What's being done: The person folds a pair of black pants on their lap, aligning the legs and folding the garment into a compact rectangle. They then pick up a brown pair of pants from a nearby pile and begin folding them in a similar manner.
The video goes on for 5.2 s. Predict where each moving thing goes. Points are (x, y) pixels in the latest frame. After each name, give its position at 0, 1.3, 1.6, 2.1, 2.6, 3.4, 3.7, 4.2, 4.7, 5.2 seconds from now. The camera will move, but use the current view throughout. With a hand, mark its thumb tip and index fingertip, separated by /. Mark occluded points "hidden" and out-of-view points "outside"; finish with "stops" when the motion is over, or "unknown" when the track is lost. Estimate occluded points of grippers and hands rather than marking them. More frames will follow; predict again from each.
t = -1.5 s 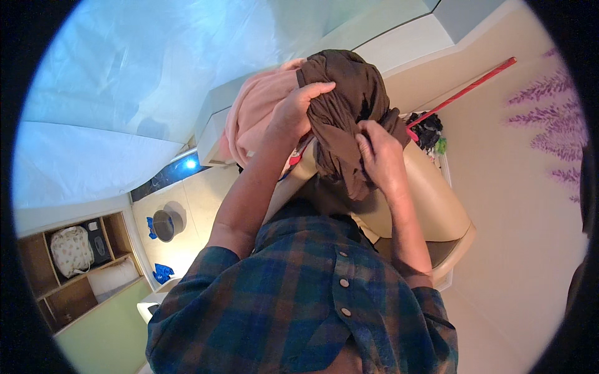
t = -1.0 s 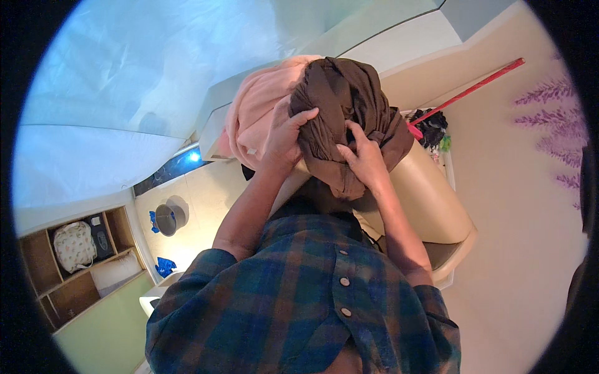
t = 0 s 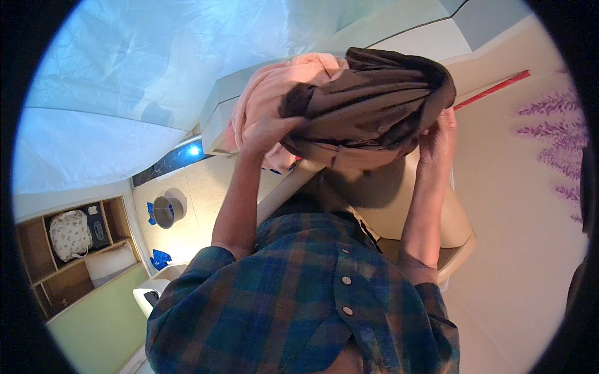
dark brown garment: (367, 110) (331, 113) (333, 116) (359, 123) (364, 120) (360, 101) (359, 104) (350, 103) (367, 122) (353, 120)
left hand: (304, 119)/(302, 88) (262, 87)/(281, 74) (243, 91)/(255, 86) (317, 104)/(306, 78) (348, 129)/(352, 123) (365, 143)/(365, 137) (369, 145)/(368, 131) (382, 137)/(394, 125) (350, 77)/(361, 75) (316, 92)/(330, 88)
right hand: (438, 100)/(431, 92) (371, 131)/(374, 111) (409, 130)/(406, 122) (445, 136)/(436, 127) (444, 136)/(435, 128) (390, 147)/(396, 126) (393, 159)/(390, 148) (380, 179)/(379, 175) (394, 177)/(392, 166) (396, 147)/(398, 132)

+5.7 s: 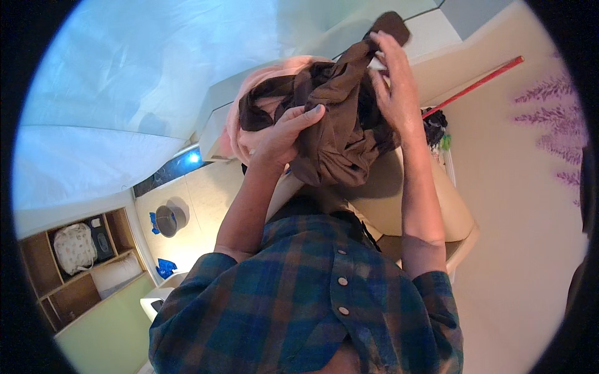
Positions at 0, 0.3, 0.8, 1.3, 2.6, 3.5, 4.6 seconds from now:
dark brown garment: (337, 117) (318, 113) (328, 116) (325, 122) (325, 112) (343, 117) (366, 118)
left hand: (318, 108)/(330, 106) (260, 88)/(279, 73) (242, 130)/(252, 102) (258, 135)/(245, 125) (344, 154)/(342, 135) (348, 71)/(342, 72) (368, 126)/(361, 120)
right hand: (376, 71)/(379, 40) (354, 129)/(355, 112) (427, 111)/(416, 117) (409, 123)/(414, 122) (378, 141)/(378, 133) (382, 86)/(397, 61) (422, 136)/(416, 116)

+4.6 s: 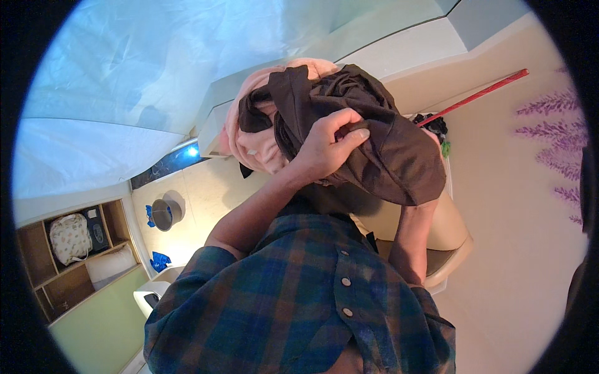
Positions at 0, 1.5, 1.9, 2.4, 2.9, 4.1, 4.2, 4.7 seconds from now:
dark brown garment: (365, 126) (323, 160) (330, 133) (352, 124) (347, 127) (335, 119) (336, 117) (332, 111)
left hand: (366, 135)/(361, 127) (250, 161)/(258, 151) (249, 122)/(250, 115) (312, 126)/(308, 85) (354, 77)/(353, 65) (296, 53)/(321, 57) (297, 53)/(322, 57) (283, 43)/(313, 42)
right hand: (421, 147)/(415, 126) (364, 107)/(363, 87) (417, 76)/(418, 70) (447, 56)/(453, 46) (374, 34)/(382, 22) (376, 138)/(381, 126) (355, 161)/(345, 160) (310, 206)/(292, 199)

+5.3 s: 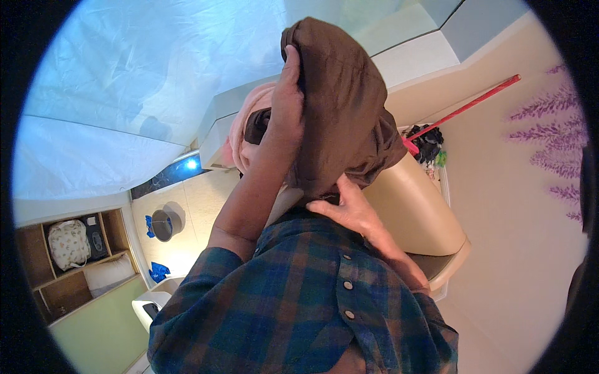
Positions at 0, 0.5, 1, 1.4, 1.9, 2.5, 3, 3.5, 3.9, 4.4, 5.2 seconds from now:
dark brown garment: (339, 112) (350, 96) (364, 90) (372, 118) (376, 127) (352, 129) (363, 130) (404, 53) outside outside outside
left hand: (290, 46)/(326, 44) (330, 14)/outside (327, 29)/(329, 0) (331, 102)/(326, 77) (371, 118)/(378, 95) (348, 95)/(358, 88) (354, 101)/(361, 75) unknown
right hand: (312, 202)/(318, 173) (404, 93)/(388, 92) (475, 67)/(461, 51) (485, 96)/(471, 80) (465, 84)/(452, 75) (393, 131)/(398, 135) (428, 127)/(425, 128) unknown

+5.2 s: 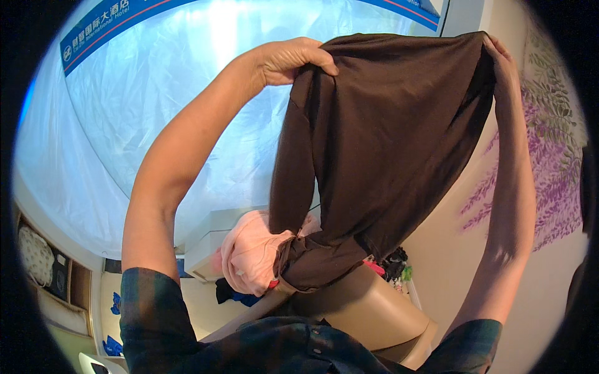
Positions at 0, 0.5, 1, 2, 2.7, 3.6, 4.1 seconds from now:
dark brown garment: (379, 145) (374, 176) (371, 172) (345, 204) (335, 231) (316, 225) (315, 229)
left hand: (337, 69)/(343, 68) (347, 109)/(359, 121) (323, 101)/(322, 108) (281, 146)/(282, 141) (274, 199)/(275, 192) (275, 165)/(274, 176) (269, 176)/(273, 182)
right hand: (482, 37)/(477, 32) (479, 44)/(471, 39) (480, 50)/(471, 44) (435, 128)/(428, 126) (404, 189)/(401, 188) (373, 168)/(375, 179) (365, 172)/(363, 178)

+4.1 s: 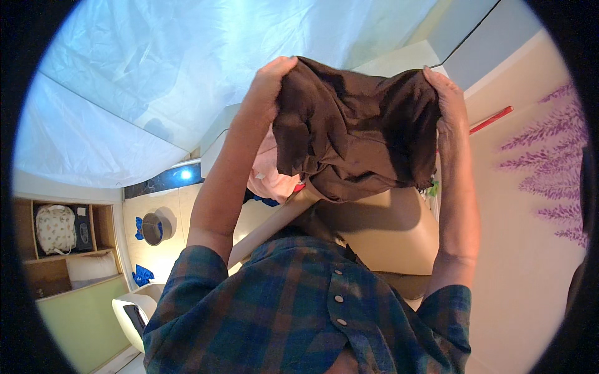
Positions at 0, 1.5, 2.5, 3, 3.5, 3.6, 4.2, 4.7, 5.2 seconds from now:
dark brown garment: (356, 131) (359, 154) (357, 148) (363, 148) (363, 153) (361, 153) (377, 158) (378, 161) (371, 169)
left hand: (294, 58)/(299, 66) (365, 114)/(365, 119) (351, 165)/(345, 165) (354, 137)/(360, 144) (356, 166)/(363, 172) (356, 178)/(360, 182) (365, 176)/(378, 163) (390, 125)/(396, 124) (389, 153)/(381, 144)
right hand: (427, 70)/(422, 75) (369, 141)/(375, 122) (389, 154)/(386, 146) (375, 165)/(376, 154) (362, 184)/(369, 164) (363, 189)/(369, 170) (392, 183)/(389, 171) (409, 161)/(412, 150) (397, 149)/(400, 138)

